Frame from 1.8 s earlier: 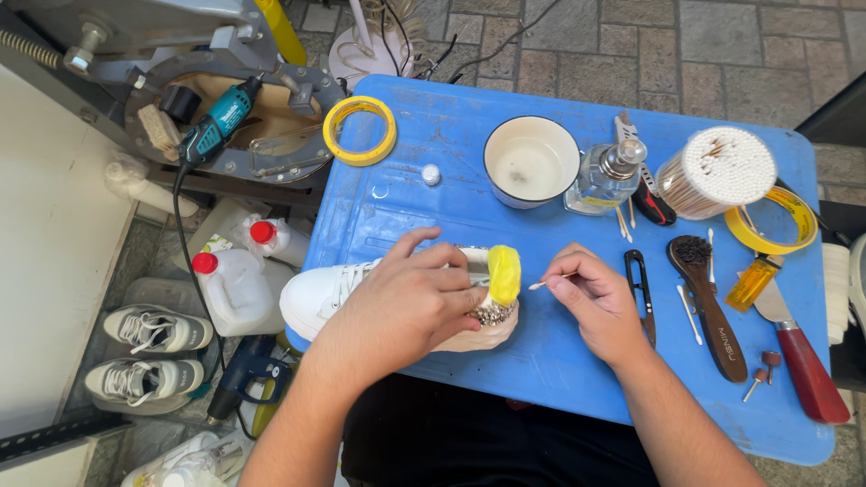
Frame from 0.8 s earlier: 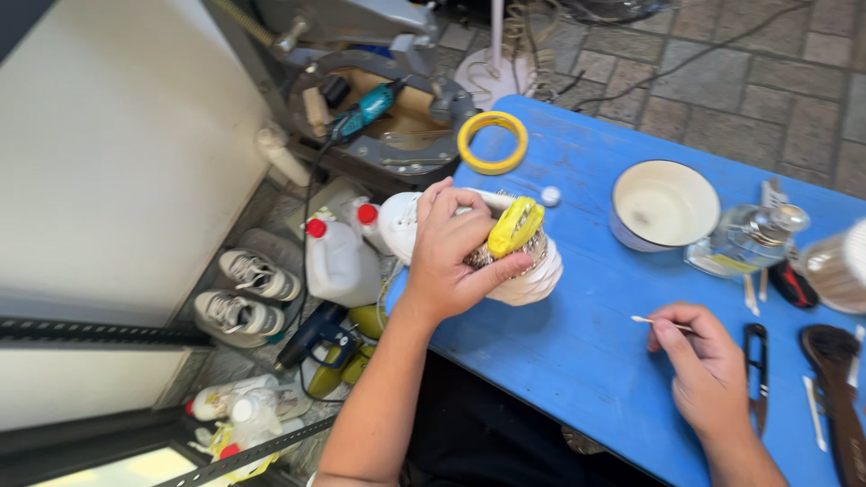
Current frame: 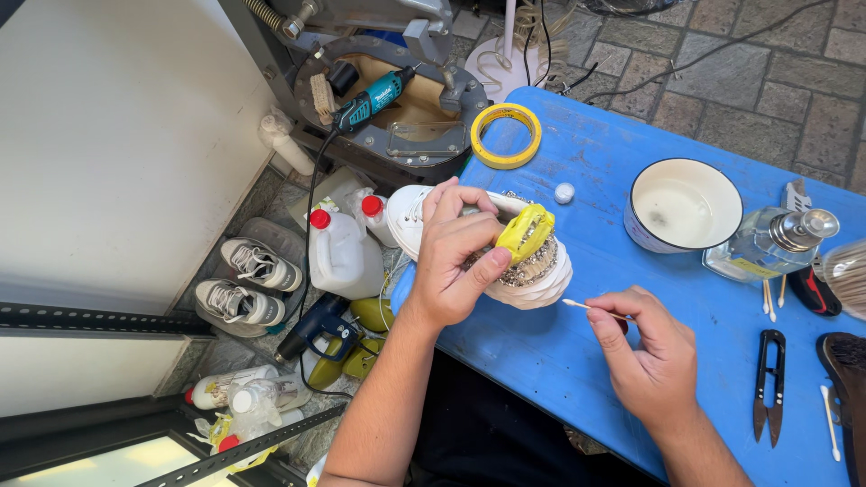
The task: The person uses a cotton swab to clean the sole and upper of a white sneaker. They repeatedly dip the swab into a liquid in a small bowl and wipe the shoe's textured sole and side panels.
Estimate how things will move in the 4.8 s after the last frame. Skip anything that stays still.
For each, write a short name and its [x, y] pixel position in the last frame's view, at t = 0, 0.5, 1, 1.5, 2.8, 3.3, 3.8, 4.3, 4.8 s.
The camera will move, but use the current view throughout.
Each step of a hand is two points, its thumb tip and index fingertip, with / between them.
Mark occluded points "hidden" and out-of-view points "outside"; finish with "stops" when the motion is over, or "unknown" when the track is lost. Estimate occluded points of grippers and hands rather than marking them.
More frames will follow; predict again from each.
white sneaker with glittery heel and yellow tape: [490, 246] [492, 251] [482, 251] [506, 258] [518, 295] [528, 289] [532, 288] [522, 290] [523, 291]
cotton swab: [587, 307] [573, 304] [590, 316] [606, 327] [618, 306] [774, 238] [858, 227] [621, 299] [597, 311]
left hand: [511, 262]/[503, 250] [534, 278]/[525, 263] [578, 304]/[561, 282] [530, 301]/[509, 261] [555, 287]/[523, 267] [550, 270]/[519, 260] [552, 268]/[520, 260] [548, 266]/[535, 249] [546, 269]/[532, 251]
right hand: [593, 313]/[597, 305] [577, 313]/[579, 303] [579, 321]/[584, 306] [617, 337]/[619, 323] [609, 307]/[614, 298] [776, 249]/[782, 238] outside [619, 299]/[624, 290] [597, 309]/[600, 296]

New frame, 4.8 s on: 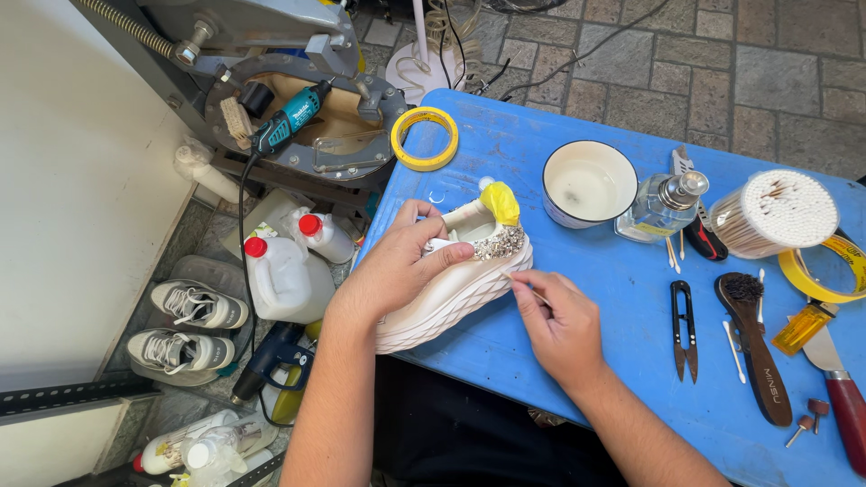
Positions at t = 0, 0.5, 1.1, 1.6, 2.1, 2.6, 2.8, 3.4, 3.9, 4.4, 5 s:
white sneaker with glittery heel and yellow tape: [452, 277] [453, 277] [451, 275] [447, 278] [447, 277] [447, 277] [443, 276] [441, 276] [443, 276] [443, 261] [442, 251]
cotton swab: [522, 285] [520, 273] [485, 292] [492, 285] [465, 309] [472, 303] [461, 311] [430, 331] [472, 297] [526, 280] [546, 299]
left hand: [468, 253]/[457, 239] [472, 253]/[457, 239] [470, 251]/[451, 243] [467, 254]/[446, 248] [466, 254]/[443, 250] [468, 255]/[445, 250] [467, 256]/[446, 250] [465, 257]/[445, 248] [465, 253]/[443, 249] [458, 226]/[431, 227] [456, 214]/[426, 224]
right hand: [522, 284]/[523, 272] [527, 274]/[530, 266] [493, 299]/[498, 291] [490, 293]/[495, 293] [473, 310]/[479, 309] [472, 312]/[476, 310] [466, 316]/[470, 313] [439, 334]/[444, 329] [473, 305]/[477, 303] [534, 291]/[527, 290] [546, 301]/[552, 294]

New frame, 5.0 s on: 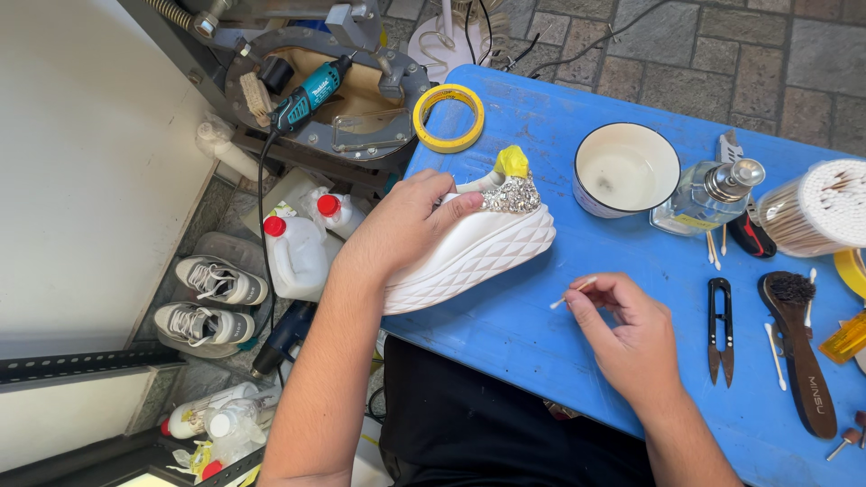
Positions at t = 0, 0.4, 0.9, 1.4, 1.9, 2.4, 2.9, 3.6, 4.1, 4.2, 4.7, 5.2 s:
cotton swab: [571, 294] [608, 291] [799, 196] [781, 181] [614, 236] [496, 283] [499, 284] [490, 285] [500, 282] [495, 283] [484, 288] [499, 280]
left hand: [478, 203]/[446, 211] [482, 205]/[461, 195] [493, 222]/[477, 193] [495, 230]/[488, 201] [487, 223]/[480, 202] [482, 224]/[473, 203] [482, 223]/[473, 207] [483, 225]/[475, 203] [482, 224]/[473, 206] stops
right hand: [571, 296]/[577, 288] [607, 299]/[616, 292] [803, 201]/[809, 203] [777, 187]/[787, 181] [627, 251]/[634, 245] [508, 292]/[510, 287] [510, 290]/[511, 284] [493, 300]/[490, 295] [504, 296]/[500, 293] [504, 296]/[501, 292] [499, 301]/[496, 294] [512, 289]/[508, 286]

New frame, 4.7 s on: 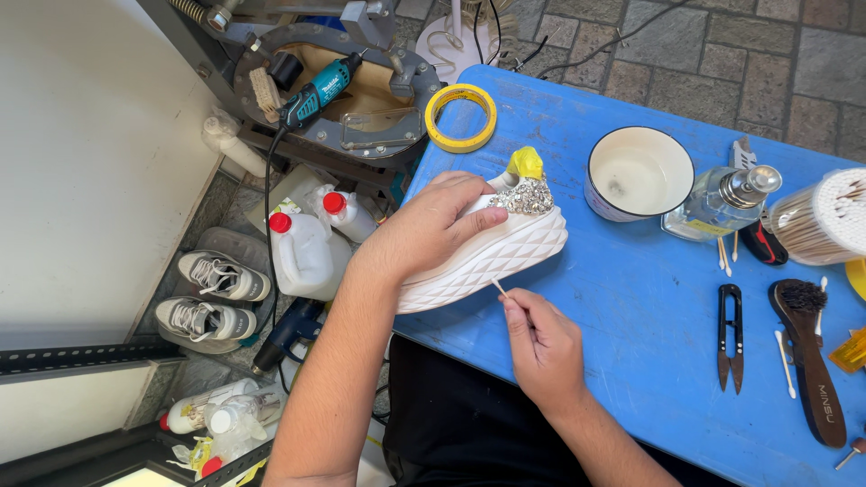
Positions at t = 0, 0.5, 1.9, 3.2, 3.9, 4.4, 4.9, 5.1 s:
cotton swab: [501, 288] [515, 280] [518, 281] [511, 274] [552, 251] [555, 252] [524, 261] [517, 274]
right hand: [515, 301]/[512, 294] [528, 289]/[523, 287] [533, 289]/[529, 283] [526, 281]/[525, 280] [551, 264]/[553, 267] [549, 264]/[550, 267] [523, 278]/[524, 276] [522, 278]/[524, 277]

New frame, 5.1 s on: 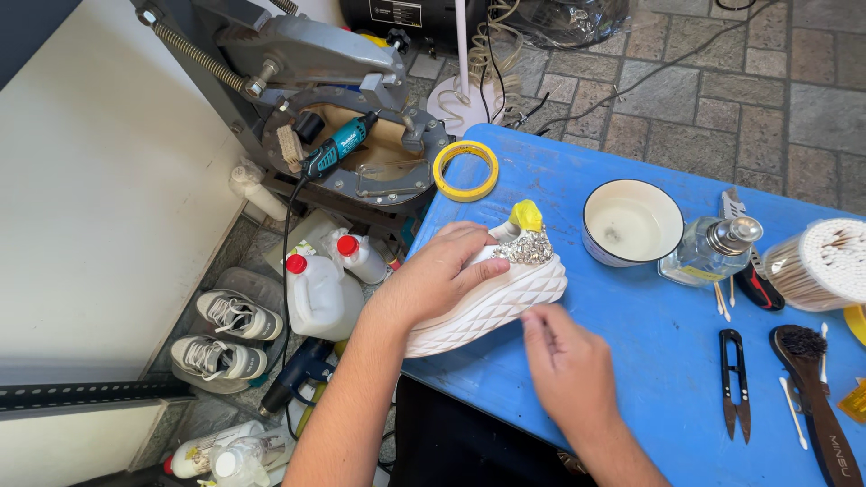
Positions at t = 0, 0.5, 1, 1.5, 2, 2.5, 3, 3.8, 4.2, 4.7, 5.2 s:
white sneaker with glittery heel and yellow tape: [480, 291] [479, 291] [479, 292] [476, 292] [481, 288] [485, 287] [489, 292] [485, 319] [487, 299] [494, 297] [487, 297]
cotton swab: [521, 315] [506, 323] [478, 345] [468, 352] [553, 310] [561, 305] [563, 306] [685, 296] [822, 293] [741, 281] [741, 281]
left hand: [503, 272]/[496, 250] [503, 273]/[497, 247] [502, 269]/[495, 250] [502, 269]/[495, 251] [508, 265]/[493, 257] [509, 264]/[499, 258] [515, 274]/[508, 256] [526, 337]/[529, 302] [534, 347]/[535, 306] [579, 319]/[550, 301] [574, 322]/[545, 305]
right hand: [525, 319]/[528, 319] [516, 323]/[517, 322] [489, 350]/[490, 347] [485, 358]/[486, 351] [561, 321]/[557, 321] [571, 317]/[565, 320] [572, 312]/[568, 315] [690, 317]/[701, 308] [826, 316]/[840, 309] [791, 270]/[806, 259] [838, 240]/[846, 224]

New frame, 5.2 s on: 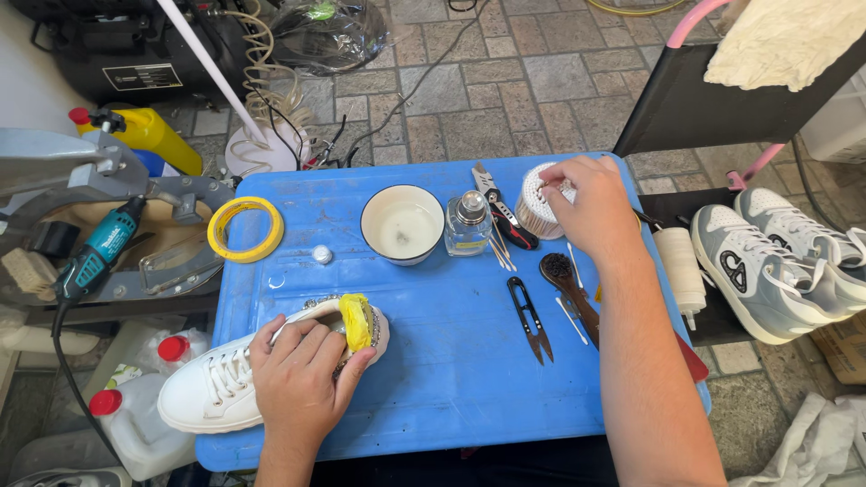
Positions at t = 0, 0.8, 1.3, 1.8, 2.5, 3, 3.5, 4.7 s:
white sneaker with glittery heel and yellow tape: [276, 365] [261, 369] [250, 352] [219, 361] [259, 332] stops
cotton swab: hidden [566, 176] [580, 188] [529, 194] [499, 200] [507, 206] [506, 211] [490, 211]
left hand: [372, 348]/[343, 343] [379, 335]/[336, 334] [268, 346]/[238, 345] [213, 363]/[201, 360] [356, 334]/[321, 334] [346, 342]/[319, 335] [347, 343]/[320, 342] [345, 342]/[319, 343]
right hand: [548, 192]/[547, 177] [551, 181]/[558, 180] [592, 190]/[578, 192] [548, 225]/[547, 223] [508, 202]/[528, 200] [477, 212]/[480, 185] [472, 220]/[475, 195] [467, 217]/[475, 195]

